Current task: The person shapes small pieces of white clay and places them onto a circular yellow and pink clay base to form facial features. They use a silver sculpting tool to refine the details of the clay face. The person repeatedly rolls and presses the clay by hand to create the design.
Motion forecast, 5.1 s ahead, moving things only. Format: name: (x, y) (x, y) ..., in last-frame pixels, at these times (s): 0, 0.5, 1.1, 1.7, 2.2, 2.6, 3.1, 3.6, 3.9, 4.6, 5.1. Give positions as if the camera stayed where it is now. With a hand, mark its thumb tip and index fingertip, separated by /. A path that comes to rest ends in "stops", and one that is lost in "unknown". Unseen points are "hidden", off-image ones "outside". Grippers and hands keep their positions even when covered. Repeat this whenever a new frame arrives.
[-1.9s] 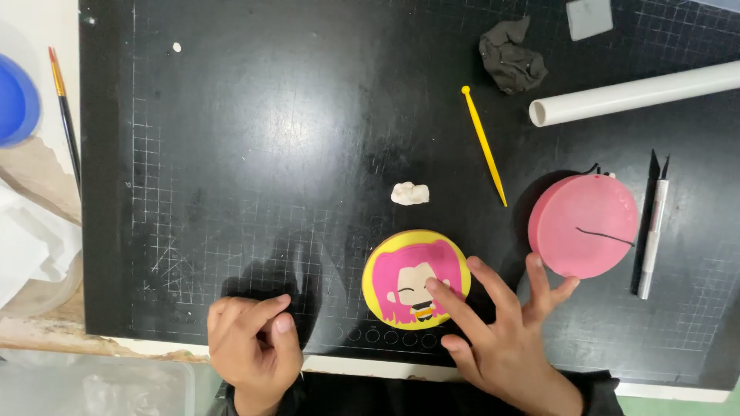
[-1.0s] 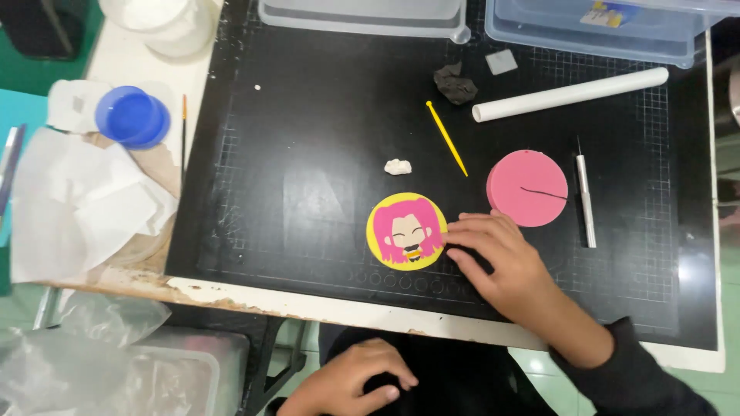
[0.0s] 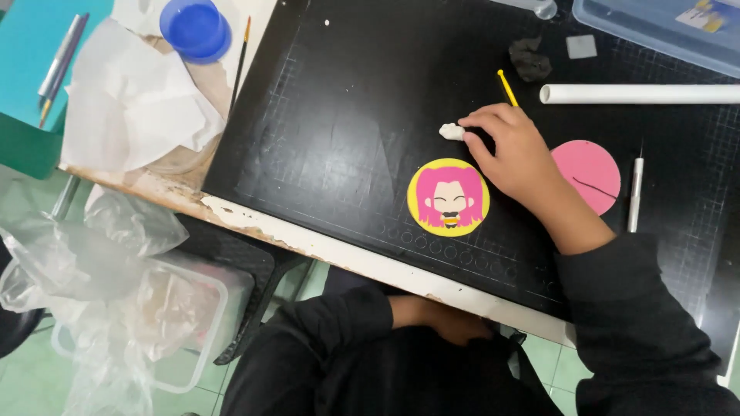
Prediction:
lump of white clay: (452, 132) (451, 127) (450, 115) (462, 95) (452, 96) (452, 92) (450, 96) (449, 98) (450, 98) (440, 102) (440, 103)
left hand: (467, 337)/(480, 345) (485, 368)/(492, 366) (379, 305)/(403, 298) (483, 104)/(485, 105) (472, 105)/(477, 106) (472, 103)/(478, 103) (466, 103)/(472, 101) (473, 106)/(478, 106) (473, 107)/(478, 108) (462, 104)/(466, 82) (442, 147)/(478, 136)
right hand: (468, 135)/(462, 122) (465, 132)/(459, 120) (461, 125)/(459, 109) (481, 105)/(478, 99) (476, 105)/(476, 95) (491, 97)/(483, 93) (480, 106)/(476, 85) (482, 107)/(477, 102) (481, 106)/(479, 102) (517, 126)/(524, 118) (486, 219)/(497, 203)

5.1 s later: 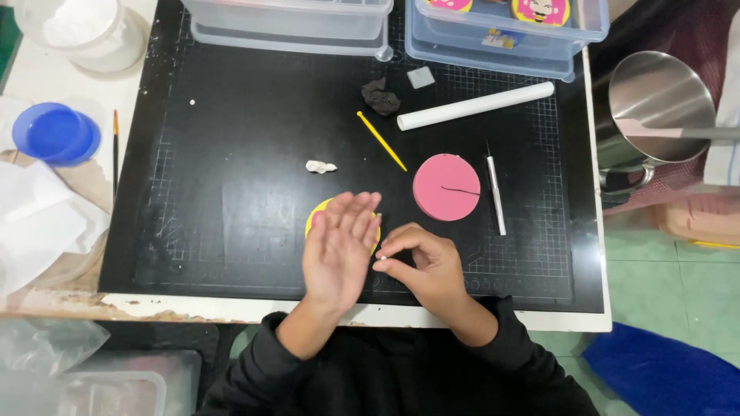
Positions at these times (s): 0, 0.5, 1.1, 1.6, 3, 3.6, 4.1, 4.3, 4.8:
tiny white clay ball: (383, 258) hidden hidden (355, 267) (360, 255) (345, 249) hidden hidden hidden
left hand: (320, 213)/(349, 195) (305, 216)/(343, 189) (306, 217)/(338, 192) (311, 217)/(347, 194) (359, 257)/(363, 256) (346, 249)/(348, 245) (218, 233)/(247, 251) (228, 233)/(255, 247) (298, 250)/(309, 242)
right hand: (373, 266)/(378, 250) (381, 322)/(358, 277) (374, 326)/(346, 285) (362, 289)/(357, 261) (365, 252)/(360, 251) (345, 244)/(349, 241) (322, 173)/(318, 163) (325, 176)/(323, 168) (330, 170)/(319, 155)

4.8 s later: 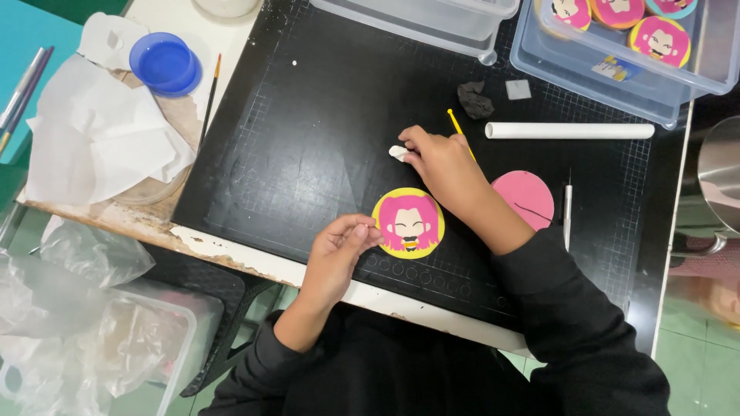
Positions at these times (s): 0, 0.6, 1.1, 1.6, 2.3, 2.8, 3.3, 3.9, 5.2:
left hand: (364, 226)/(373, 222) (411, 230)/(432, 228) (371, 206)/(405, 176) (359, 207)/(395, 175) (358, 207)/(395, 175) (363, 208)/(399, 179) (370, 206)/(408, 181) stops
right hand: (409, 157)/(403, 140) (429, 235)/(420, 232) (418, 307)/(402, 270) (433, 321)/(403, 271) (426, 325)/(396, 274) (422, 277)/(412, 258) (418, 254)/(405, 263) (416, 310)/(397, 272) (407, 263)/(407, 261)

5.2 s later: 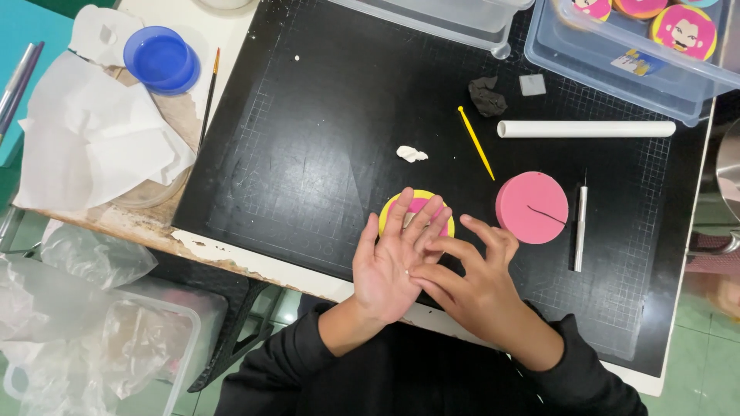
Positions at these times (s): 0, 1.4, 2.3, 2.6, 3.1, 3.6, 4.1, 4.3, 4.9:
tiny white clay ball: (407, 273) (391, 257) (418, 234) hidden hidden hidden hidden hidden hidden
left hand: (375, 215)/(412, 191) (346, 212)/(383, 180) (347, 227)/(354, 202) (349, 225)/(357, 204) (350, 225)/(357, 206) (348, 226)/(355, 207) (342, 224)/(353, 206) stops
right hand: (416, 274)/(416, 273) (398, 261)/(401, 252) (426, 238)/(422, 235) (435, 245)/(415, 235) (437, 248)/(415, 234) (443, 248)/(419, 230) (439, 255)/(413, 236) stops

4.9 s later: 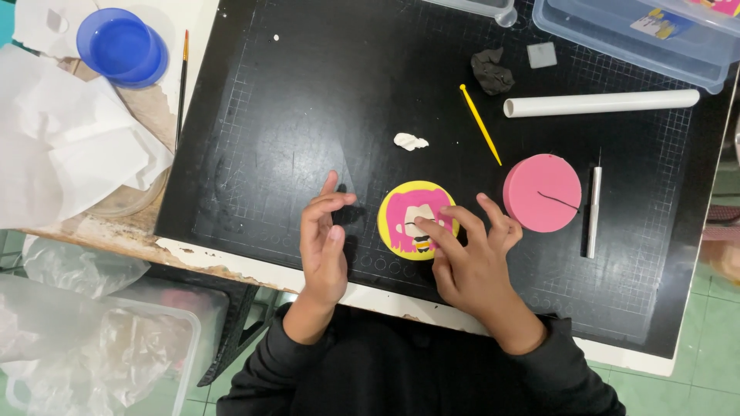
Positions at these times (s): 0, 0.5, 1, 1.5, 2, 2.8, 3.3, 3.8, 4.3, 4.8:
left hand: (334, 224)/(344, 204) (337, 224)/(345, 204) (337, 226)/(345, 206) (335, 227)/(345, 207) (334, 228)/(343, 208) (334, 227)/(344, 205) (331, 227)/(343, 206) (328, 229)/(341, 207) (425, 272)/(428, 260) (435, 260)/(446, 257)
right hand: (445, 250)/(417, 225) (436, 240)/(422, 228) (433, 244)/(414, 232) (430, 242)/(414, 234) (422, 235)/(412, 231) (428, 230)/(412, 227) (420, 230)/(409, 227) (427, 223)/(426, 218) (433, 264)/(431, 259) (444, 257)/(440, 256)

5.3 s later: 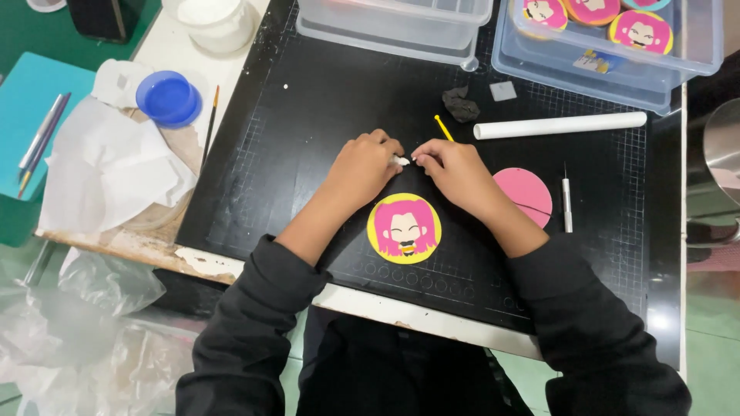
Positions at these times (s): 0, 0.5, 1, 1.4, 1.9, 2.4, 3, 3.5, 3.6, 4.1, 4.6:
tiny white clay ball: (414, 158) (419, 155) (424, 152) (429, 149) hidden hidden hidden hidden hidden hidden (393, 280)
left hand: (394, 169)/(398, 155) (411, 156)/(413, 140) (405, 155)/(409, 145) (398, 156)/(401, 143) (382, 210)/(401, 204) (372, 222)/(401, 218) (332, 221)/(360, 207) (339, 219)/(367, 200) (345, 221)/(373, 201) (343, 218)/(370, 195) (350, 221)/(379, 200)
right hand: (423, 158)/(417, 158) (418, 148)/(414, 143) (423, 144)/(416, 142) (434, 148)/(418, 147) (414, 251)/(417, 239) (408, 274)/(397, 271) (416, 316)/(390, 281) (428, 307)/(399, 274) (422, 317)/(392, 287) (429, 318)/(396, 288) (432, 298)/(405, 261)

